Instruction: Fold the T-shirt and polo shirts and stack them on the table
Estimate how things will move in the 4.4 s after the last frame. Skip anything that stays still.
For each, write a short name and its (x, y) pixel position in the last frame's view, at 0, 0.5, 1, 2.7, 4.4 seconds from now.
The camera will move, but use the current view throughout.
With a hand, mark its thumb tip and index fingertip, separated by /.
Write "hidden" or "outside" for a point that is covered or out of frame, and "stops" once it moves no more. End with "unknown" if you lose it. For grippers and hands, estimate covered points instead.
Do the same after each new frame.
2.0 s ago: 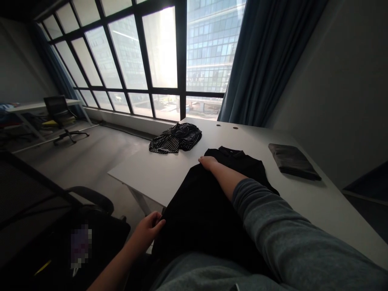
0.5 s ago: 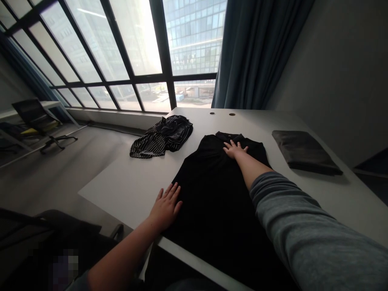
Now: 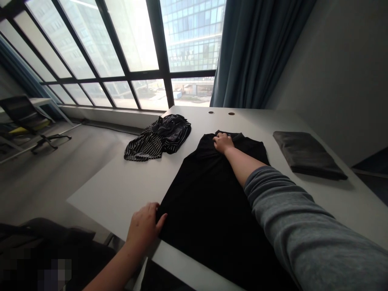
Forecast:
black polo shirt: (217, 198) (217, 198) (223, 200) (235, 193) (217, 192)
left hand: (163, 213)/(160, 207) (159, 215)/(160, 215) (169, 214)/(171, 215) (209, 227)/(218, 212) (171, 205)/(170, 200)
right hand: (213, 143)/(212, 141) (200, 149)/(195, 150) (208, 146)/(205, 145) (228, 137)/(229, 135) (205, 137)/(206, 136)

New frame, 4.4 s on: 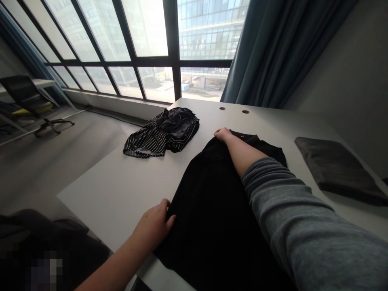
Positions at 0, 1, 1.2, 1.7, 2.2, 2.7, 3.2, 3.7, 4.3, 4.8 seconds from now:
black polo shirt: (224, 202) (239, 203) (238, 202) (238, 201) (238, 201) (238, 201) (238, 201) (238, 201) (238, 201) (248, 209)
left hand: (171, 214)/(170, 207) (205, 245)/(209, 238) (203, 230)/(211, 213) (204, 232)/(212, 210) (207, 234)/(213, 210) (210, 253)/(219, 222) (210, 251)/(219, 222) (214, 255)/(220, 222) (211, 260)/(219, 227) (212, 255)/(218, 226)
right hand: (214, 136)/(215, 135) (227, 142)/(228, 137) (224, 139)/(225, 133) (222, 140)/(227, 134) (222, 139)/(227, 133) (223, 138)/(227, 132) (224, 142)/(225, 138) (218, 137)/(224, 132) (220, 134)/(226, 128) (261, 148)/(263, 147)

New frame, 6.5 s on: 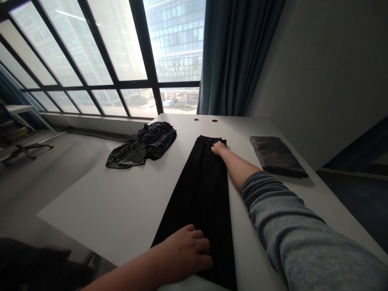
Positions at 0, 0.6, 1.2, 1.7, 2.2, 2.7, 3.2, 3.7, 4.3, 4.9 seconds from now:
black polo shirt: (200, 196) (202, 192) (202, 187) (202, 187) (202, 187) (202, 187) (202, 188) (204, 190) stops
left hand: (208, 263)/(206, 263) (191, 269)/(189, 258) (216, 237)/(218, 212) (201, 211)/(202, 196) (201, 214)/(195, 212) (199, 215)/(195, 216) (187, 212)/(183, 215) (186, 210)/(185, 215) (193, 209)/(190, 213) (199, 223)/(191, 221)

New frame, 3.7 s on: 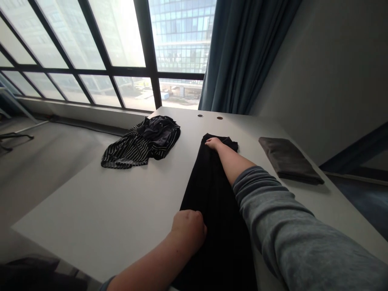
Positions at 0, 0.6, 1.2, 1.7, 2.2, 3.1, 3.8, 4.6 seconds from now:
left hand: (200, 221)/(198, 227) (209, 221)/(204, 224) (217, 238)/(206, 234) (223, 248)/(208, 250) (216, 227)/(214, 209) (206, 262)/(209, 233) (215, 162)/(208, 159) (221, 168)/(215, 166)
right hand: (205, 144)/(205, 141) (204, 142)/(203, 137) (205, 144)/(206, 140) (206, 146)/(209, 138) (220, 157)/(217, 153) (227, 289)/(214, 241) (236, 286)/(220, 244) outside

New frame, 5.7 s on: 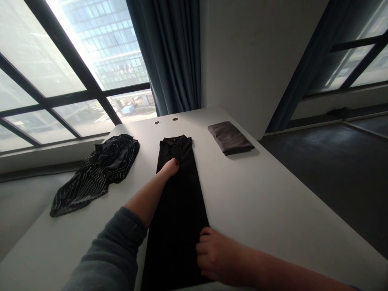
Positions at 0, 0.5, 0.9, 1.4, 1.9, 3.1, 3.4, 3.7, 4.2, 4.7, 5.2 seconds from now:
left hand: (179, 167)/(179, 168) (178, 169)/(180, 170) (178, 178)/(178, 173) (183, 172)/(177, 168) (180, 168)/(179, 169) (176, 167)/(175, 166) (194, 178)/(189, 170) (192, 178)/(187, 169) (180, 171)/(178, 168) (174, 167)/(172, 170) (173, 163)/(173, 167)
right hand: (201, 277)/(206, 269) (204, 280)/(204, 270) (200, 258)/(187, 244) (189, 158)/(179, 159) (187, 148)/(186, 151) (187, 146)/(185, 141) (184, 145)/(185, 138) (185, 146)/(188, 139) (183, 145)/(184, 139) (183, 183)/(178, 174) (183, 179)/(178, 177)

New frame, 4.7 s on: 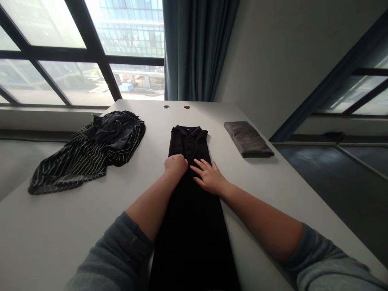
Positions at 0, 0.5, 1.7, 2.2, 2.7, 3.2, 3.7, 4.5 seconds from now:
black polo shirt: (190, 190) (190, 189) (191, 191) (191, 191) (191, 191) (191, 191) (191, 191) (192, 201)
left hand: (185, 160)/(182, 163) (186, 155)/(184, 159) (179, 279)/(182, 275) (186, 285)/(190, 286) outside (204, 253)/(199, 223) outside/(184, 261) outside/(163, 286)
right hand: (193, 179)/(189, 168) (196, 175)/(190, 171) outside/(195, 265) outside/(198, 287) (215, 274)/(207, 274) (187, 199)/(182, 183) (211, 252)/(197, 230) (238, 288)/outside

